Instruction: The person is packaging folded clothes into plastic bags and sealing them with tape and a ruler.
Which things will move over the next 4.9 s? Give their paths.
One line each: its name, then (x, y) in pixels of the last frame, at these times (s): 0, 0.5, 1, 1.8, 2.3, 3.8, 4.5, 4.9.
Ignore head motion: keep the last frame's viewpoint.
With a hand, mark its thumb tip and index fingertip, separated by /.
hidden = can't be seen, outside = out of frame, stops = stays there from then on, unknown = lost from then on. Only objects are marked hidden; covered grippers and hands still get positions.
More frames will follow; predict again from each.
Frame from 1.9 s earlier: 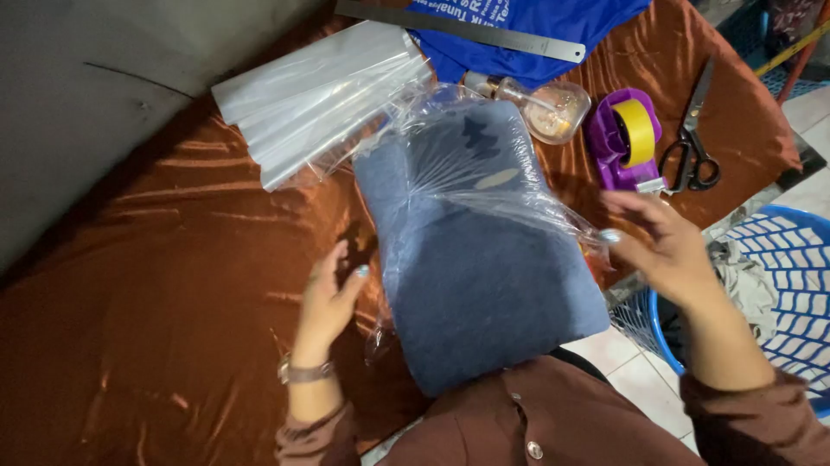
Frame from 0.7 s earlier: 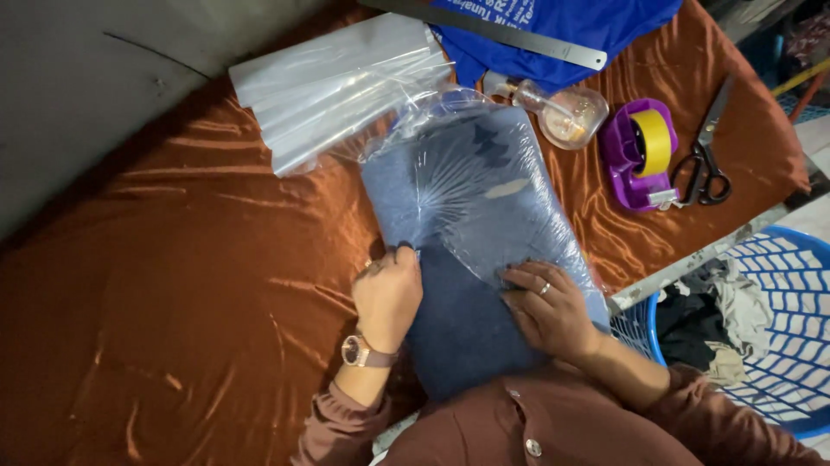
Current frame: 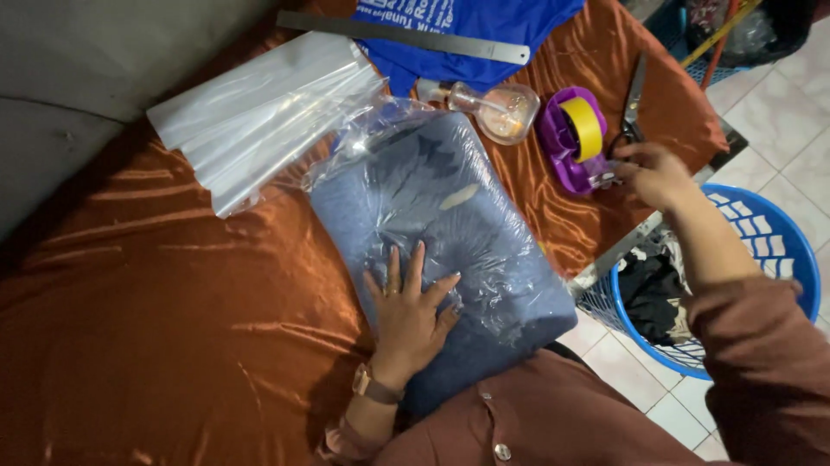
folded blue clothes in clear plastic bag: (438, 252) (440, 254) (431, 250) (429, 251) (430, 240) (439, 253) (453, 265) (451, 255)
small strip of clear tape: hidden (605, 200) (382, 237) (375, 239) (382, 224) (381, 224) (405, 274) (415, 265)
left hand: (464, 308)/(460, 275) (464, 306)/(451, 276) (463, 304)/(451, 272) (462, 302)/(448, 272) (444, 326)/(439, 302) (355, 318)/(355, 299) (391, 385)/(386, 367) (383, 362)/(388, 341)
right hand: (616, 168)/(617, 157) (609, 204)/(606, 203) (399, 228)/(415, 227) (388, 241)/(423, 213) (523, 194)/(527, 189) (521, 218)/(510, 199) (573, 283)/(562, 262) (550, 265)/(543, 253)

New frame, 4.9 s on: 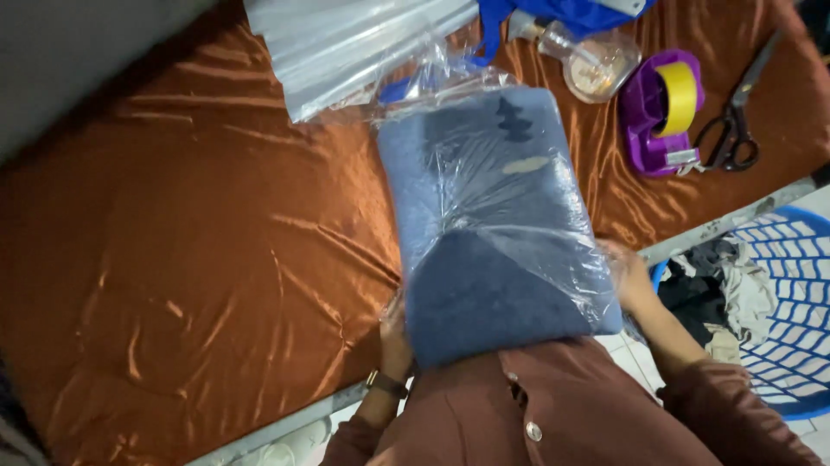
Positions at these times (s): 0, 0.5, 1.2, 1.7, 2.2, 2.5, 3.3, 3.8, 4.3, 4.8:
folded blue clothes in clear plastic bag: (493, 223) (493, 236) (498, 226) (491, 220) (491, 244) (495, 234) (498, 237) (487, 102) (494, 103) (486, 127)
left hand: (398, 307)/(408, 289) (405, 352)/(409, 335) (449, 335)/(438, 347) (384, 295)/(384, 273) (437, 274)/(409, 243) (430, 288)/(407, 260) (431, 359)/(434, 295) (446, 193)/(415, 162) (460, 223)/(456, 227) (422, 278)/(424, 270)
right hand: (590, 261)/(587, 247) (604, 314)/(604, 315) (591, 330)/(571, 298) (615, 283)/(597, 265) (553, 243)/(564, 217) (583, 274)/(583, 239) (600, 314)/(598, 296) (538, 190)/(519, 164) (495, 230)/(490, 216) (634, 206)/(634, 191)

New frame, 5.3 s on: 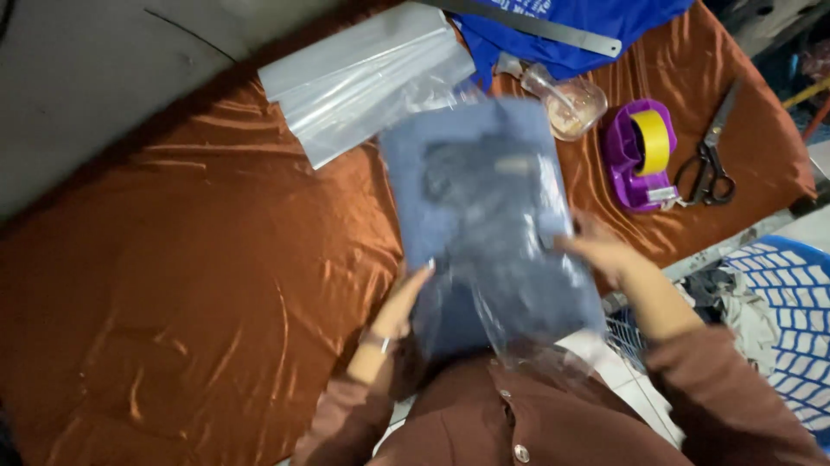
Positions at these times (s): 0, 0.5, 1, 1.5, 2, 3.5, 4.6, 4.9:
folded blue clothes in clear plastic bag: (488, 227) (491, 271) (483, 224) (478, 168) (477, 168) (459, 163) (458, 155) (464, 148)
left hand: (429, 266)/(418, 255) (451, 330)/(420, 292) (443, 331)/(439, 300) (449, 303)/(415, 272) (452, 278)/(437, 264) (457, 362)/(453, 366) (481, 150)/(492, 115) (512, 169)/(517, 124)
right hand: (547, 245)/(555, 210) (557, 311)/(569, 271) (563, 315)/(569, 268) (508, 296)/(530, 271) (478, 303)/(485, 303) (524, 284)/(522, 290) (602, 323)/(601, 326) (607, 358)/(604, 373)

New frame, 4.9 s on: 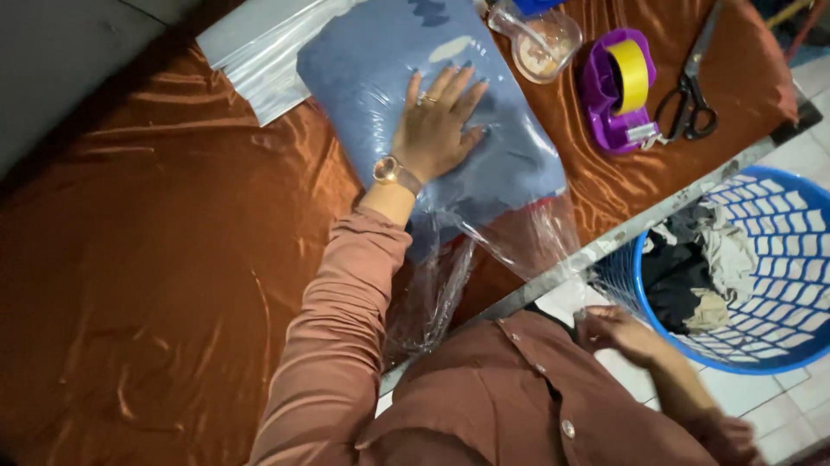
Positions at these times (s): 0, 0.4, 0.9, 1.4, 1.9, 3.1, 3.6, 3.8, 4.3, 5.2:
folded blue clothes in clear plastic bag: (431, 116) (425, 124) (415, 136) (412, 119) (418, 126) (411, 119) (416, 115) (426, 118) (421, 132) (389, 109)
left hand: (480, 134)/(481, 86) (510, 216)/(509, 164) (402, 258)/(368, 227) (418, 290)/(392, 260) (386, 357)/(381, 328) (402, 224)/(393, 215) (397, 227)/(390, 224) (422, 271)/(384, 255) (439, 329)/(437, 330) (384, 337)/(380, 314)
right hand: (591, 315)/(588, 330) (563, 97)/(576, 58) (515, 201)/(525, 159) (496, 252)/(491, 213) (598, 255)/(604, 234) (442, 215)/(445, 208) (431, 244)/(429, 234) (438, 229)/(435, 224) (435, 236)/(439, 223) (591, 280)/(581, 285)

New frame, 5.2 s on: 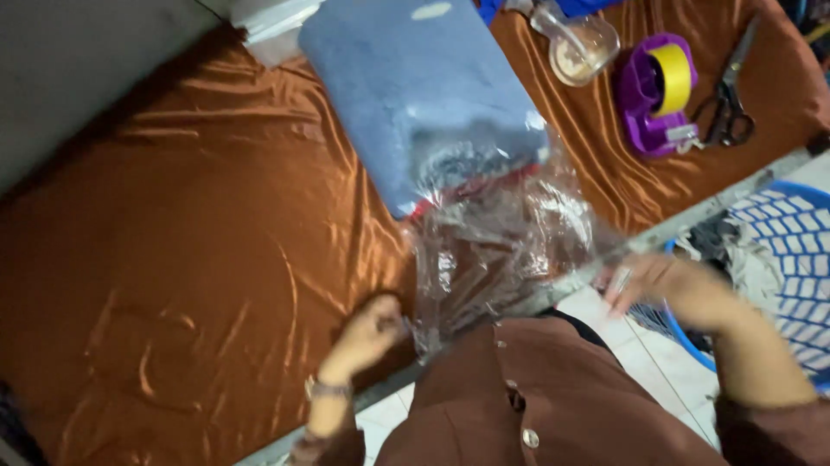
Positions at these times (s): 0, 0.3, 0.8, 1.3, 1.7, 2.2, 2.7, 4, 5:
folded blue clothes in clear plastic bag: (421, 97) (409, 92) (387, 109) (374, 115) (362, 129) (373, 131) (373, 138) (386, 134) (386, 134)
black-handled scissors: (728, 88) (728, 88) (728, 88) (728, 88) (648, 86) (704, 144) (548, 261) (472, 277) (760, 63)
clear plastic offcut: hidden hidden hidden hidden hidden hidden hidden (485, 318) (801, 240)
left hand: (404, 328)/(401, 304) (440, 266)/(435, 252) (473, 313)/(475, 295) (484, 264)/(491, 261) (466, 281)/(470, 268) (470, 292)/(473, 280) (474, 295)/(484, 304) (497, 303)/(504, 311) (712, 202)/(731, 233)
right hand: (624, 281)/(612, 286) (604, 135)/(623, 118) (466, 257)/(460, 246) (599, 249)/(580, 235) (643, 138)/(709, 108) (711, 183)/(726, 163) (596, 284)/(575, 254) (512, 276)/(521, 268) (736, 266)/(739, 233)

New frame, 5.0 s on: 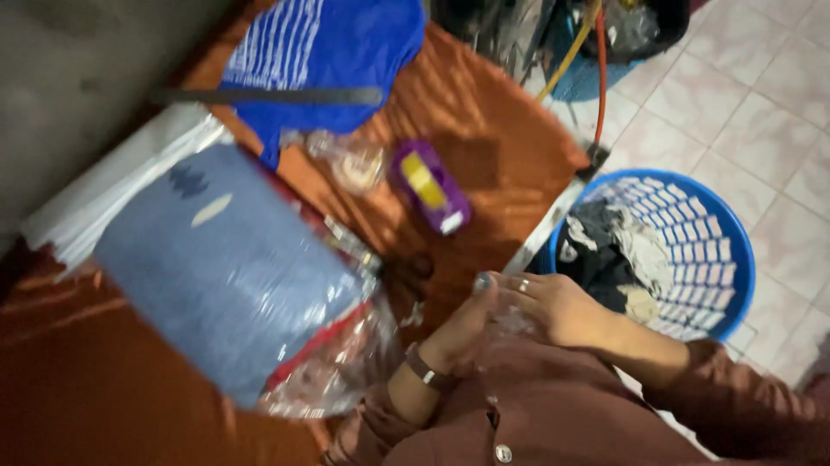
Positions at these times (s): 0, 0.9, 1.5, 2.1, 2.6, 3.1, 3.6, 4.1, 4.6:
folded blue clothes in clear plastic bag: (233, 274) (233, 274) (233, 274) (233, 274) (275, 187) (305, 233) (306, 218) (289, 219) (292, 225)
steel ruler: (266, 96) (266, 96) (266, 96) (266, 96) (266, 96) (266, 96) (289, 12) (378, 177) (441, 155)
clear plastic offcut: (508, 321) (684, 11) (631, 70) hidden hidden hidden hidden hidden hidden
left hand: (483, 275)/(521, 283) (565, 194)/(539, 159) (569, 180)/(548, 150) (259, 377)/(171, 380) (300, 453)/(294, 409) (318, 292)/(259, 262) (349, 312)/(343, 275) (400, 393)/(299, 412) outside/(284, 461)
right hand: (515, 326)/(496, 306) (688, 24)/(680, 33) (631, 178)/(634, 177) (593, 126)/(595, 128) (462, 224)/(447, 216) (320, 284)/(289, 243) (351, 23)/outside (463, 284)/(466, 230) (514, 249)/(522, 245)

